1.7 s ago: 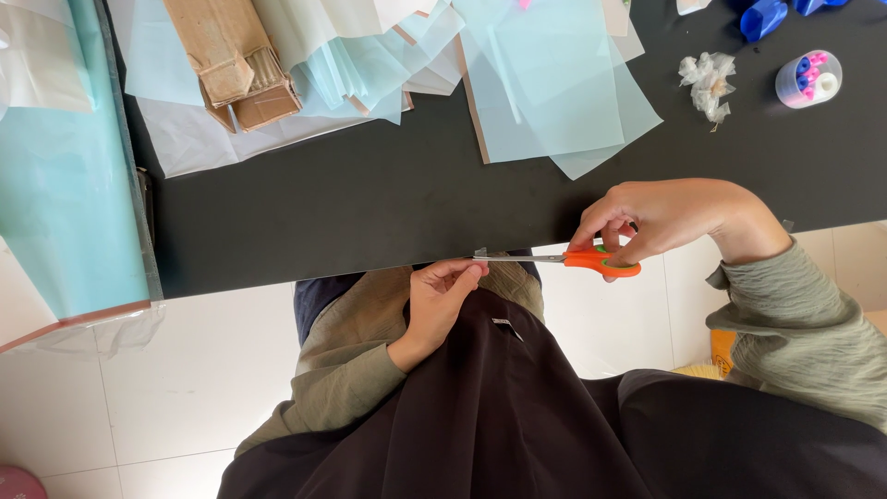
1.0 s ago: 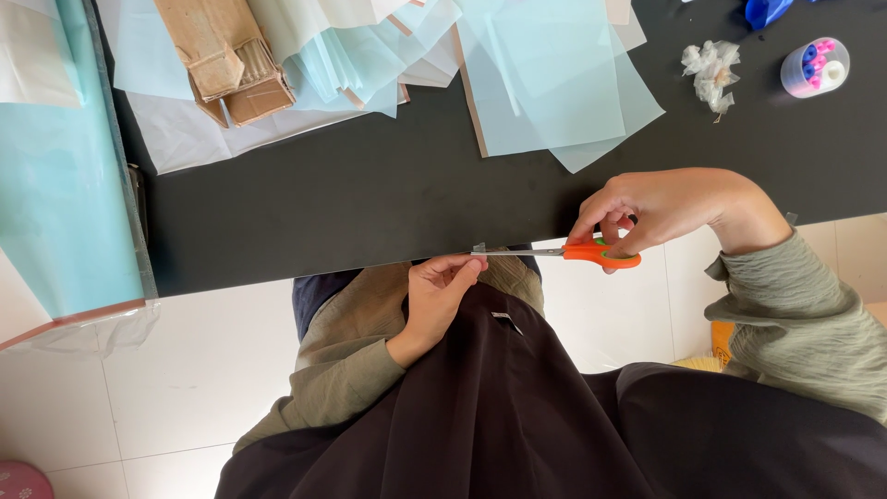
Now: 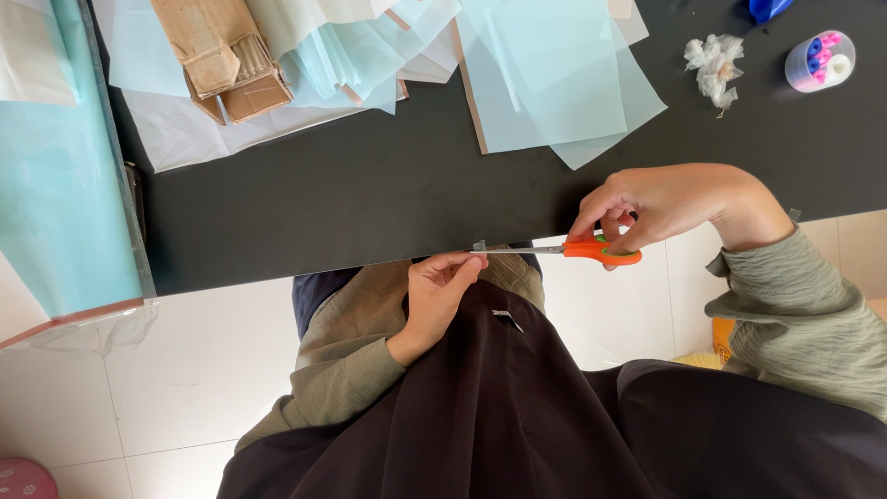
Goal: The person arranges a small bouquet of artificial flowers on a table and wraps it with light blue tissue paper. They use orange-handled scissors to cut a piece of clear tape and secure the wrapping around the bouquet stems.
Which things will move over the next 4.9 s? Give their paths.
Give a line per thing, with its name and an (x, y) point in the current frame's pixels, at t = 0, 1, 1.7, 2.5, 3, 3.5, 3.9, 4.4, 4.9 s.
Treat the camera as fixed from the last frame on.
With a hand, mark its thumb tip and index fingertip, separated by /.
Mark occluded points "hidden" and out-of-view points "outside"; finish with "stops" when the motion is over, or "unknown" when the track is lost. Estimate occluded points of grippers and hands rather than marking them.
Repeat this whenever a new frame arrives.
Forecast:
orange-handled scissors: (567, 249) (569, 250) (530, 160) (531, 167) stops
small piece of clear tape: (480, 256) (481, 257) (497, 260) (526, 266) (524, 280) (517, 282) (534, 291) (529, 300) (523, 303)
left hand: (476, 261)/(482, 259) (478, 262)/(483, 261) (490, 292)/(512, 270) (506, 332)/(526, 272) (502, 349)/(519, 281) (504, 356)/(517, 278) (509, 385)/(533, 301) (507, 450)/(533, 308) (497, 454)/(526, 311)
right hand: (604, 252)/(572, 263) (608, 250)/(574, 262) (572, 181)/(552, 168) (533, 275)/(531, 256) (530, 301)/(530, 283) (511, 310)/(516, 281) (533, 309)/(536, 298) (544, 305)/(532, 301) (533, 301)/(529, 305)

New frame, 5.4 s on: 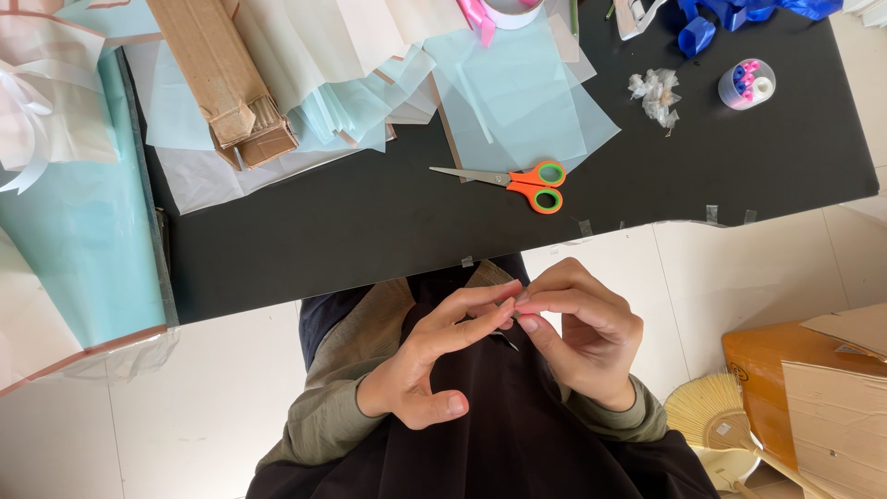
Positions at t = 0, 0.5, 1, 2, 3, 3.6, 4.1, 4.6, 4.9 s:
small piece of clear tape: (516, 306) (522, 299) (519, 304) (519, 310) (506, 311) (502, 313) (502, 314) (504, 332) (499, 328)
left hand: (465, 397)/(511, 309) (483, 381)/(510, 310) (480, 384)/(513, 313) (467, 384)/(513, 318) (482, 338)/(500, 326) (493, 331)/(501, 325) (491, 318)/(503, 321) (501, 336)/(508, 333) (498, 334)/(503, 328)
right hand: (520, 313)/(520, 310) (521, 308)/(532, 291) (521, 315)/(527, 304) (525, 315)/(526, 314) (500, 311)/(512, 314) (501, 310)/(508, 328) (514, 313)/(507, 317) (505, 337)/(508, 329) (501, 334)/(506, 329)

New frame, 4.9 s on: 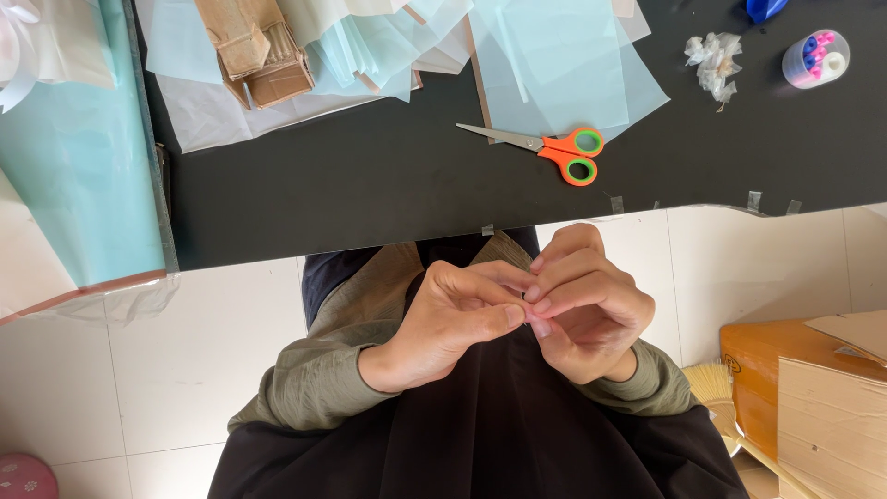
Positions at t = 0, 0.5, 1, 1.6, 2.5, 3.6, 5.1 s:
small piece of clear tape: (528, 310) (531, 310) (532, 315) (532, 316) (538, 303) (558, 294) (524, 302)
left hand: (525, 316)/(532, 311) (528, 316)/(535, 309) (528, 320)/(536, 315) (529, 325)/(534, 321) (530, 316)/(543, 310) (506, 317)/(548, 288) (518, 302)/(517, 313)
right hand: (529, 317)/(535, 311) (531, 321)/(538, 313) (534, 323)/(540, 317) (536, 323)/(540, 320) (538, 317)/(548, 305) (571, 297)/(568, 298) (535, 302)/(529, 303)

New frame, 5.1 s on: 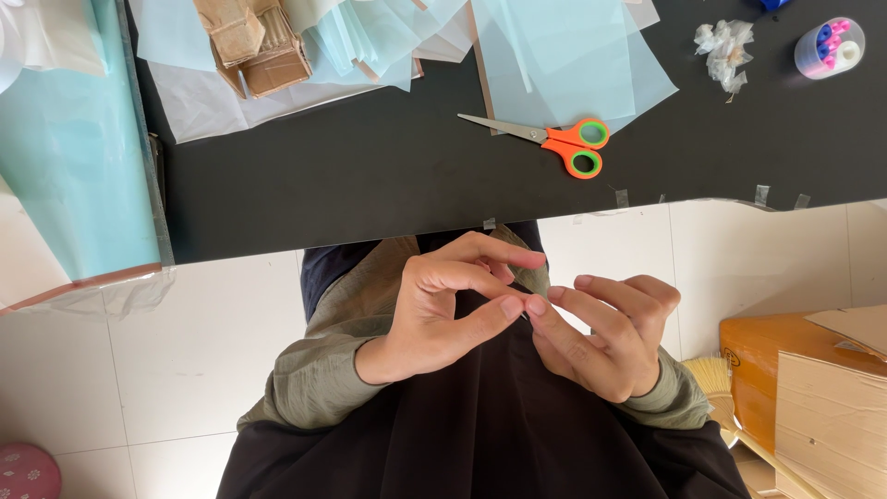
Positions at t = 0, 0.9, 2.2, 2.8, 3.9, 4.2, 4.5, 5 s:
small piece of clear tape: (527, 299) (555, 311) (543, 311) (540, 313) (527, 301) (522, 308) (524, 302) (522, 296)
left hand: (521, 299)/(520, 311) (516, 342)/(550, 321) (529, 326)/(541, 315) (543, 319)/(539, 312) (526, 295)/(521, 301) (517, 298)/(509, 305) stops
right hand: (539, 299)/(532, 299) (563, 301)/(562, 308) (550, 312)/(553, 310) (550, 313)/(547, 313) (549, 327)/(537, 303) (548, 314)/(550, 282) (541, 306)/(534, 300) (545, 300)/(528, 305)

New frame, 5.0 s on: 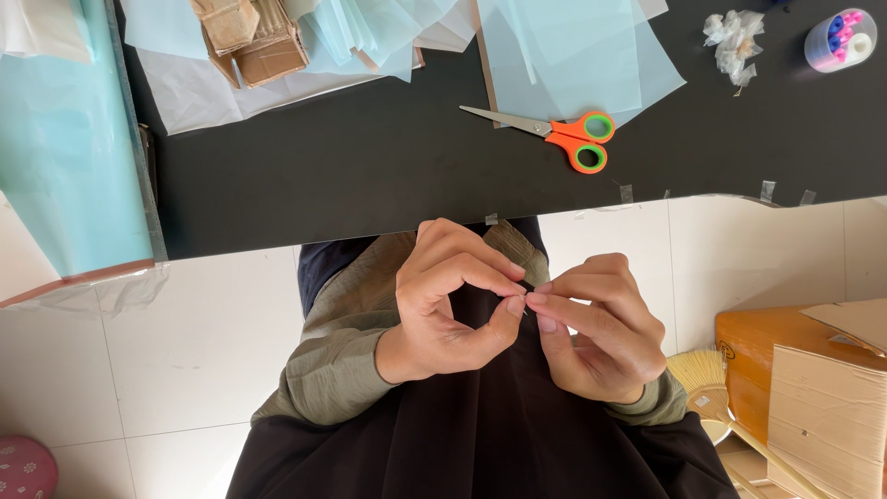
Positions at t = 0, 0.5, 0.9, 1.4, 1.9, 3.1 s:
small piece of clear tape: (527, 295) (527, 292) (531, 287) (521, 283) (544, 281) (664, 197)
left hand: (521, 294)/(517, 303) (522, 293)/(521, 300) (523, 295)/(528, 296) (514, 279)/(511, 284) (524, 317)/(545, 293) (674, 197)/(677, 184)
right hand: (549, 299)/(532, 304) (548, 301)/(532, 304) (548, 291)/(533, 290) (541, 303)/(534, 296) (547, 289)/(540, 278) (645, 205)/(641, 208)

